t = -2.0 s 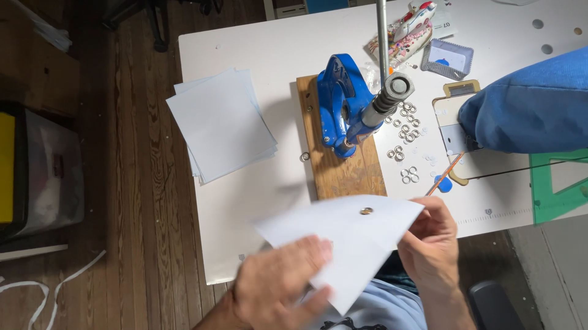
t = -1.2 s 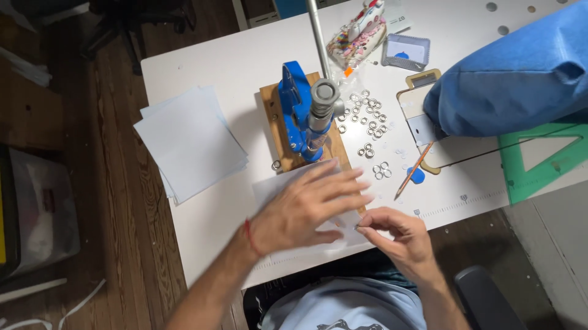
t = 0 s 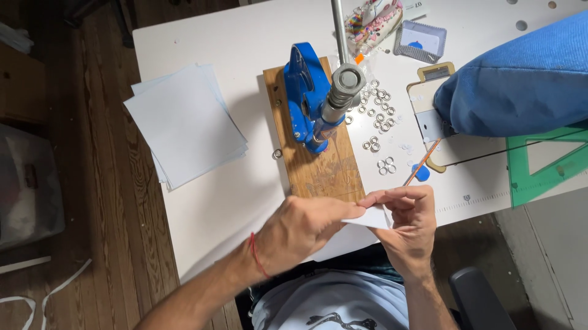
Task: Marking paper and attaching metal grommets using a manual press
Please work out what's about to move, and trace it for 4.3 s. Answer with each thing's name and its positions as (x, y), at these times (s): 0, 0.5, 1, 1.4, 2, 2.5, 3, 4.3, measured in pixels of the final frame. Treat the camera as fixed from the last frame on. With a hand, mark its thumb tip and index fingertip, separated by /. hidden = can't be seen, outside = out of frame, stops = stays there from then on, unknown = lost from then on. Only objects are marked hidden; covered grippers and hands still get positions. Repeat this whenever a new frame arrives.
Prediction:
white paper sheet with grommets: (367, 220) (347, 241) (347, 272) (325, 298) (303, 228) (310, 185) (317, 178) (322, 173)
small metal grommet: hidden hidden hidden (336, 304) (320, 194) (326, 139) hidden hidden
grommet press lever with blue grip: (340, 32) (340, 32) (340, 32) (340, 32) (340, 32) (340, 32) (340, 32) outside
left hand: (351, 220)/(365, 210) (324, 248)/(334, 230) outside/(343, 263) (333, 314)/(324, 282) (315, 194)/(300, 169) (321, 133)/(312, 124) (319, 137)/(318, 134) (323, 139)/(318, 135)
right hand: (359, 219)/(390, 197) (354, 274)/(349, 228) (355, 283)/(362, 270) (340, 305)/(355, 280) (323, 190)/(339, 163) (331, 135)/(346, 114) (324, 129)/(329, 122) outside

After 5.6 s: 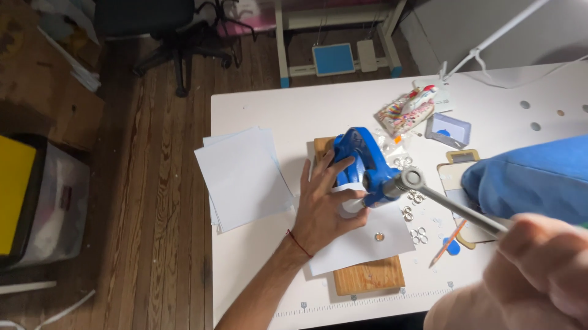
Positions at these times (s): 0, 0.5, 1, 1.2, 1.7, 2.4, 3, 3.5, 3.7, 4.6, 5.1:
white paper sheet with grommets: (360, 234) (359, 226) (356, 226) (353, 230) (346, 243) (352, 262) (364, 279) (356, 292) (351, 283) (366, 298) outside
small metal grommet: hidden hidden hidden hidden (350, 214) (355, 235) (341, 262) (327, 289) (327, 287) (337, 297) (334, 293)
grommet press lever with blue grip: hidden hidden (477, 188) (422, 116) (398, 141) stops
left hand: (367, 209)/(364, 202) (363, 203)/(363, 178) (357, 190)/(351, 191) (351, 196)/(323, 201) (338, 208)/(318, 210) (357, 237)/(348, 223) (333, 277)/(336, 262) (294, 294)/(312, 299) (291, 289)/(308, 295) (308, 297)/(326, 296) (337, 322)/(325, 322)

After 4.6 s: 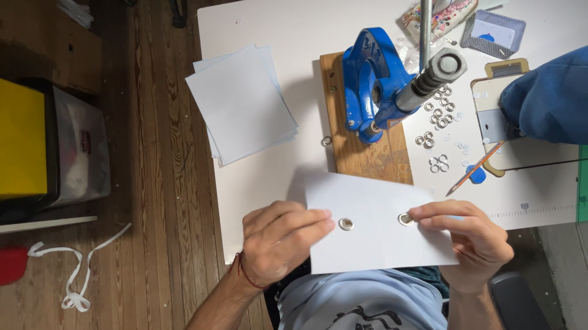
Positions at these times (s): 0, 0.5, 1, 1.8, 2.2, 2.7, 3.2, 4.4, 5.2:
white paper sheet with grommets: (377, 225) (363, 279) (362, 231) (358, 226) (360, 225) (366, 227) (360, 225) (271, 9) (323, 22)
small metal grommet: (345, 224) (342, 221) (340, 220) (334, 215) (338, 220) (342, 222) (336, 217) hidden (348, 30)
left hand: (312, 224)/(332, 222) (345, 248)/(332, 247) (330, 203)/(299, 226) (330, 206)/(322, 221) (332, 217)/(332, 212) (340, 221)/(335, 211) (336, 221)/(326, 200) (290, 24)/(297, 2) (283, 36)/(282, 16)
right hand: (424, 225)/(423, 224) (407, 254)/(399, 255) (393, 217)/(388, 216) (401, 204)/(384, 207) (402, 204)/(386, 209) (409, 207)/(394, 208) (401, 206)/(384, 209) (387, 209)/(381, 199) (398, 202)/(390, 197)

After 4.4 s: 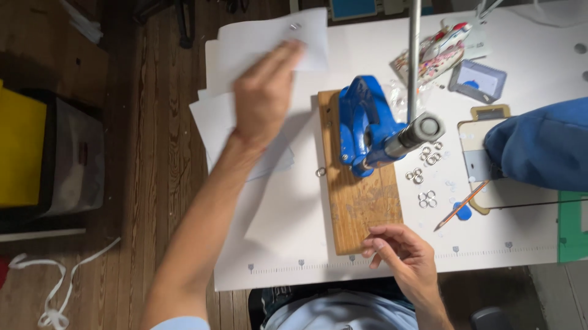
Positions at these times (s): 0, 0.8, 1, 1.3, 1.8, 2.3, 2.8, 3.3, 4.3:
white paper sheet with grommets: (274, 50) (322, 59) (325, 55) (328, 64) stops
plain white paper sheet: (230, 133) (230, 133) (230, 133) (230, 133) (241, 133) (233, 139) (260, 279) (237, 278) (217, 277)
left hand: (291, 67)/(298, 48) (284, 70)/(284, 52) (286, 66)/(285, 49) (233, 88)/(224, 74) (226, 111)/(219, 95) (202, 111)/(201, 106) (214, 248)/(219, 256) (205, 279)/(212, 277) (200, 279)/(194, 262)
right hand: (376, 242)/(371, 232) (387, 234)/(380, 229) (387, 234)/(380, 231) (387, 234)/(382, 230) (387, 238)/(380, 233) (388, 240)/(381, 233) (319, 265)/(302, 260) (304, 270)/(299, 265) (279, 276)/(280, 278)

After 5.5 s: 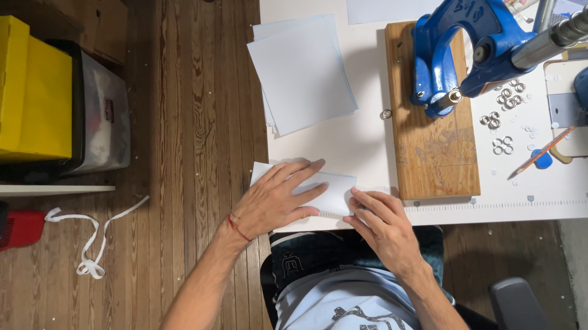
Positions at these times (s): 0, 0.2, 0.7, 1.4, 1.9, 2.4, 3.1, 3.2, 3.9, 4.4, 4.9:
plain white paper sheet: (308, 190) (308, 188) (308, 188) (287, 186) (286, 188) (286, 190) (285, 190) (285, 190) (284, 189) (289, 179) (310, 167)
left hand: (319, 211)/(325, 186) (318, 206)/(324, 184) (316, 200)/(328, 175) (300, 207)/(310, 207) (298, 210)/(308, 210) (297, 212)/(308, 210) (300, 212)/(308, 211) (300, 212)/(308, 211) (308, 212)/(306, 212) (304, 206)/(304, 207) (294, 196)/(299, 200)
right hand: (345, 217)/(351, 205) (344, 217)/(350, 204) (348, 211)/(351, 200) (333, 200)/(334, 193) (337, 202)/(336, 195) (336, 204)/(336, 197) (335, 204)/(335, 197) (335, 204)/(335, 197) (335, 203)/(336, 197) (342, 210)/(339, 204) (342, 224)/(336, 211)

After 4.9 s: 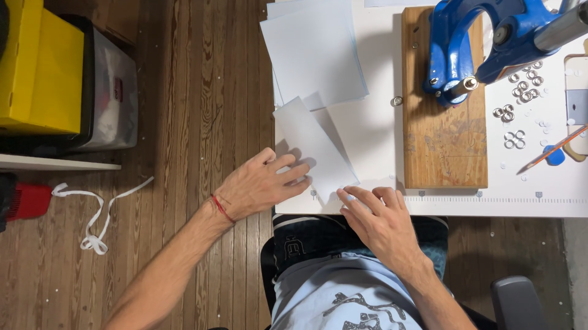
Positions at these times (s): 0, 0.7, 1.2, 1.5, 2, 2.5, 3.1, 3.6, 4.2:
plain white paper sheet: (315, 149) (340, 137) (335, 138) (332, 137) (336, 140) (335, 140) (338, 133) stops
orange pencil: (552, 150) (552, 150) (552, 150) (552, 150) (562, 152) (477, 155) (334, 160) (333, 159) (328, 158)
left hand: (297, 177)/(302, 182) (322, 184)/(310, 168) (323, 186)/(307, 169) (321, 181)/(308, 164) (320, 184)/(315, 154) (320, 187)/(319, 159) (323, 189)/(319, 144) (321, 177)/(320, 161) (322, 179)/(317, 160)
right hand: (344, 208)/(338, 195) (333, 207)/(331, 198) (355, 210)/(349, 196) (521, 154)/(538, 155) (549, 168)/(568, 166) (551, 160)/(549, 154) (337, 176)/(345, 173) (335, 172)/(347, 172) (334, 172)/(345, 173)

